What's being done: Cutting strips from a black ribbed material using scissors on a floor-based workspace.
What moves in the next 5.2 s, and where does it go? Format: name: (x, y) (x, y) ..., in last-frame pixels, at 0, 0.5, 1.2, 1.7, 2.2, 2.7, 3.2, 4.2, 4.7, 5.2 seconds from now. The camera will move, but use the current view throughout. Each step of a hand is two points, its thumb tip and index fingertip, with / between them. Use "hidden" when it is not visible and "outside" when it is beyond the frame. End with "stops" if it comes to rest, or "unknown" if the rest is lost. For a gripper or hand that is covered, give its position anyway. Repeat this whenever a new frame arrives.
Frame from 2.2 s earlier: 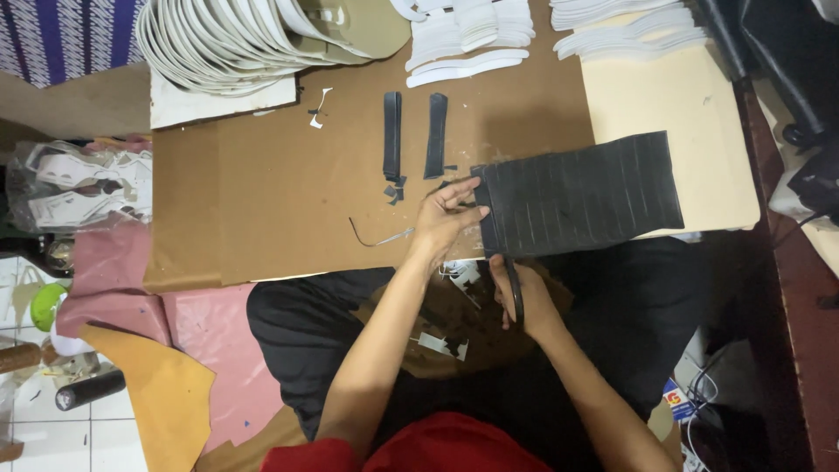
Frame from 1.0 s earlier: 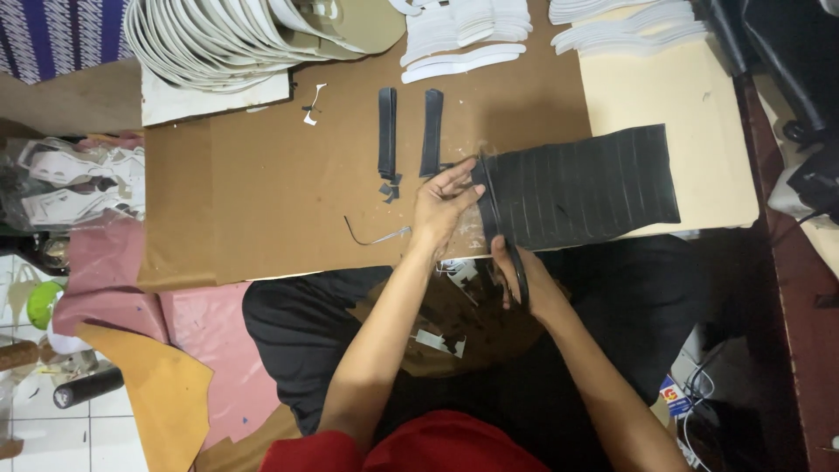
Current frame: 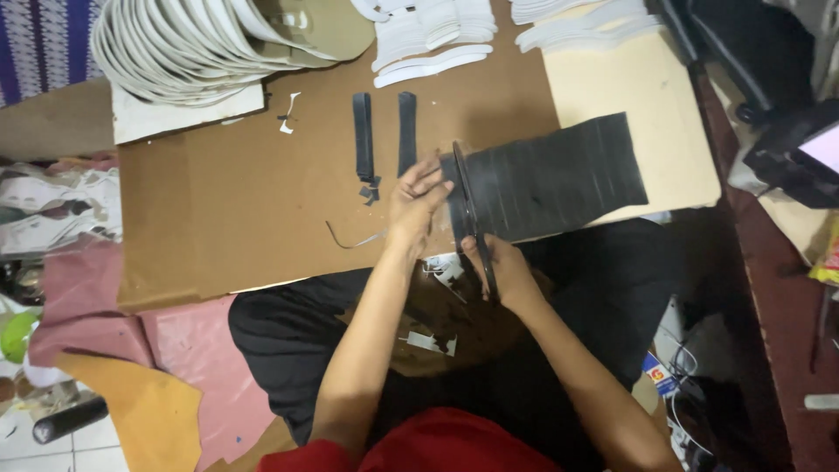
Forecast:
large black scissors: (475, 226) (515, 202) (523, 210) (516, 248) (482, 284) (484, 289) (490, 291) (493, 294) (490, 297) (499, 306)
narrow black strip: (455, 197) (469, 235) (432, 229) (438, 236) (445, 216) (469, 255) (467, 251) (465, 264) (457, 259) (442, 266)
left hand: (454, 182)/(433, 156) (470, 238)/(468, 226) (446, 248)/(437, 223) (424, 217)/(426, 206) (444, 218)/(453, 217) (462, 235)/(473, 237) (468, 230)/(475, 243) (469, 246)/(472, 256) (464, 253)/(467, 257) (447, 265)/(444, 272)
right hand: (466, 238)/(476, 268) (475, 238)/(491, 227) (470, 243)/(489, 236) (459, 285)/(484, 279) (471, 311)/(466, 300) (482, 321)/(466, 309) (500, 319)/(479, 328) (498, 315)/(486, 329) (505, 319)/(486, 335) (502, 330)/(513, 348)

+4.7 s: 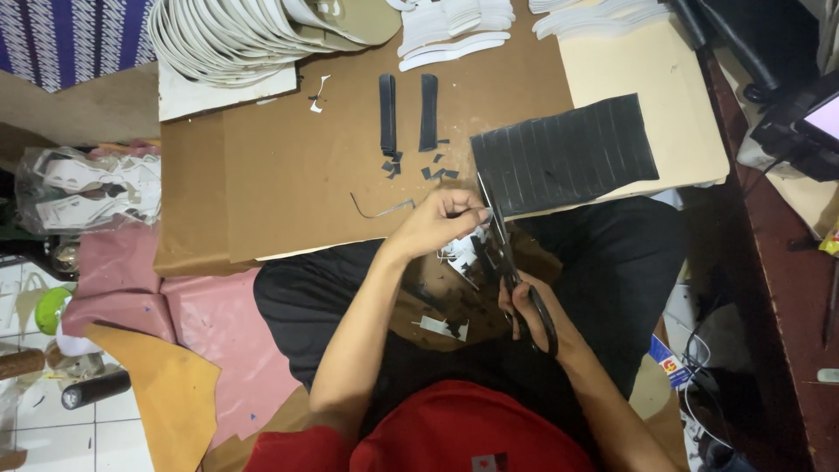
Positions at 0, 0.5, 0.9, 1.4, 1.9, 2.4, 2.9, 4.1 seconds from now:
large black scissors: (507, 262) (515, 272) (532, 195) (512, 193) (523, 194) (576, 188) (587, 180) (571, 187)
narrow black strip: (477, 223) (463, 228) (472, 205) (451, 189) (432, 116) (425, 111) stops
left hand: (483, 218)/(486, 223) (467, 228)/(464, 236) (470, 194)/(476, 175) (446, 181)/(445, 176) (424, 108)/(421, 107) (533, 183)/(542, 147) (511, 173)/(520, 165) (491, 209)/(491, 185)
right hand: (522, 279)/(502, 302) (518, 293)/(529, 316) (486, 237)/(504, 225) (479, 229)/(498, 224) (482, 225)/(501, 224) (528, 212)/(549, 215) (552, 200)/(570, 201) (539, 212)/(553, 213)

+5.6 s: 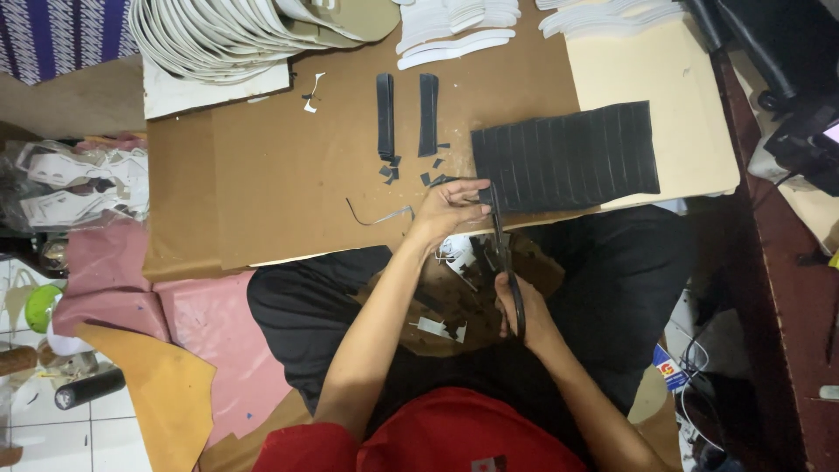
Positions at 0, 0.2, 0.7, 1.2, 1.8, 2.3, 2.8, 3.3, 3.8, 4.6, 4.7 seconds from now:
large black scissors: (506, 262) (506, 262) (505, 261) (506, 259) (507, 252) (508, 253) (507, 248) (506, 252) (506, 247) (506, 236) (505, 231)
black ribbed sheet: (566, 157) (566, 157) (568, 160) (569, 161) (568, 164) (569, 165) (569, 168) (568, 178) stops
left hand: (490, 211)/(485, 182) (489, 211)/(484, 182) (490, 206)/(482, 176) (492, 207)/(483, 176) (491, 205)/(480, 174) (488, 198)/(477, 167) (488, 198)/(476, 167) (489, 195)/(477, 164) (491, 191)/(478, 156) stops
right hand: (503, 268)/(497, 301) (499, 271)/(498, 302) (499, 266)/(498, 303) (500, 262)/(500, 300) (501, 255)/(499, 293) (500, 257)/(503, 297) (500, 247)/(499, 287) (499, 252)/(494, 289) (494, 244)/(499, 284) (494, 232)/(500, 275) (497, 230)/(500, 273)

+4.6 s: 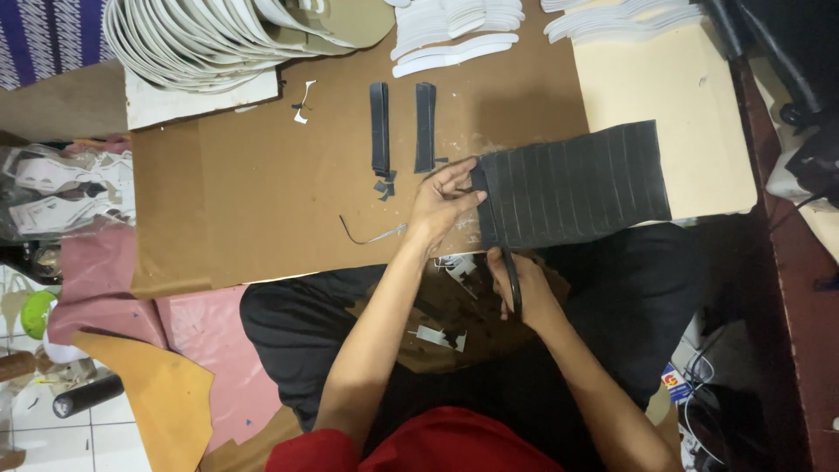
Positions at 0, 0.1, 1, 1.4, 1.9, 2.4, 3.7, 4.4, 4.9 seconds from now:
large black scissors: (503, 249) (503, 244) (538, 226) (580, 207) (541, 240) (486, 271) (497, 274) (500, 284) (528, 255)
narrow black strip: hidden hidden (478, 211) (475, 237) (438, 221) (426, 224) (446, 201) (461, 189) (484, 254)
left hand: (486, 197)/(473, 162) (487, 198)/(473, 162) (470, 217)/(465, 173) (436, 239)/(448, 229) (467, 234)/(453, 211) (466, 231)/(449, 210) (478, 222)/(464, 196) (482, 229)/(470, 184) (497, 258)/(501, 215)
right hand: (491, 245)/(497, 288) (494, 244)/(497, 287) (520, 240)/(511, 256) (511, 238)/(530, 233) (530, 252)/(505, 269) (489, 310)/(469, 293) (504, 306)/(483, 311) (503, 312)/(496, 325) (498, 279)/(504, 287)

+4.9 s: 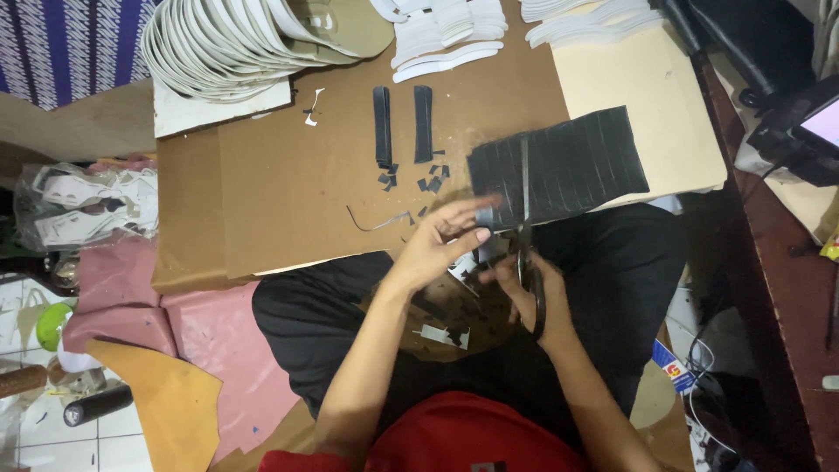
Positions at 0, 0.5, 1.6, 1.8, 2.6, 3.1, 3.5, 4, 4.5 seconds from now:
large black scissors: (524, 239) (505, 252) (498, 272) (499, 272) (557, 194) (491, 211) (532, 187) (491, 258) (490, 258)
narrow black strip: (482, 236) (463, 234) (434, 239) (434, 239) (482, 237) (484, 247) (471, 253) (472, 229) (469, 226)
left hand: (494, 238)/(497, 199) (470, 200)/(475, 195) (463, 211)/(461, 213) (463, 210)/(461, 212) (446, 255)/(439, 241) (479, 249)/(475, 242) (476, 224)/(481, 229) (467, 216)/(476, 220) (466, 219)/(474, 223)
right hand: (497, 261)/(503, 272) (477, 277)/(486, 281) (491, 302)/(505, 312) (496, 299)/(508, 316) (494, 229)/(514, 219) (473, 266)/(495, 235) (501, 217)/(519, 216) (494, 289)/(473, 277) (493, 293)/(476, 291)

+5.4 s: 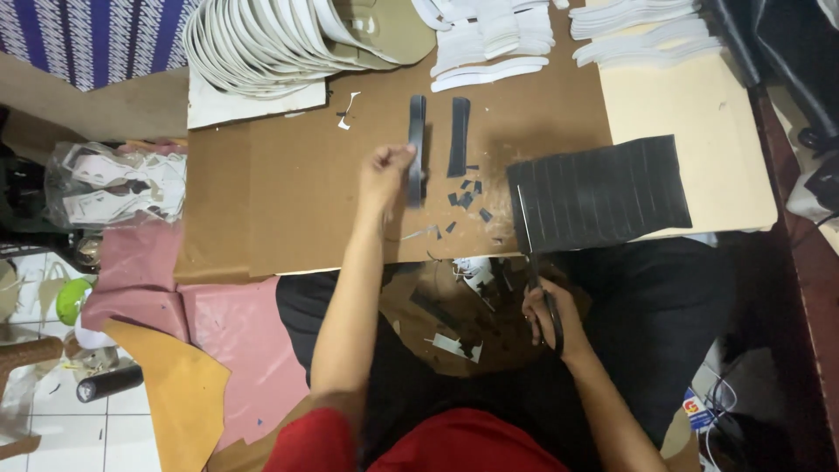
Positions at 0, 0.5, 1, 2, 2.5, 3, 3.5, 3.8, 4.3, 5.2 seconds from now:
large black scissors: (535, 273) (537, 273) (533, 273) (552, 277) (521, 297) (520, 293) (514, 283) (514, 280) (514, 281) (517, 274)
black ribbed sheet: (599, 194) (599, 194) (599, 194) (576, 174) (576, 180) (574, 185) (574, 190) stops
narrow black strip: (414, 164) (417, 145) (418, 131) (407, 135) stops
left hand: (418, 148)/(415, 150) (416, 127)/(407, 134) (422, 138)/(407, 123) (511, 190)/(480, 175) (500, 216)/(497, 185) (497, 221)/(493, 191) (501, 233)/(498, 200) (499, 236)/(495, 203) (500, 236)/(495, 201) (504, 230)/(496, 198)
right hand: (535, 283)/(529, 310) (539, 285)/(528, 311) (538, 287)/(527, 317) (542, 291)/(531, 311) (515, 327)/(509, 337) (518, 312)/(511, 337) (512, 298)/(507, 331) (511, 292)/(506, 328) (507, 294)/(509, 330) (511, 279)/(512, 320)

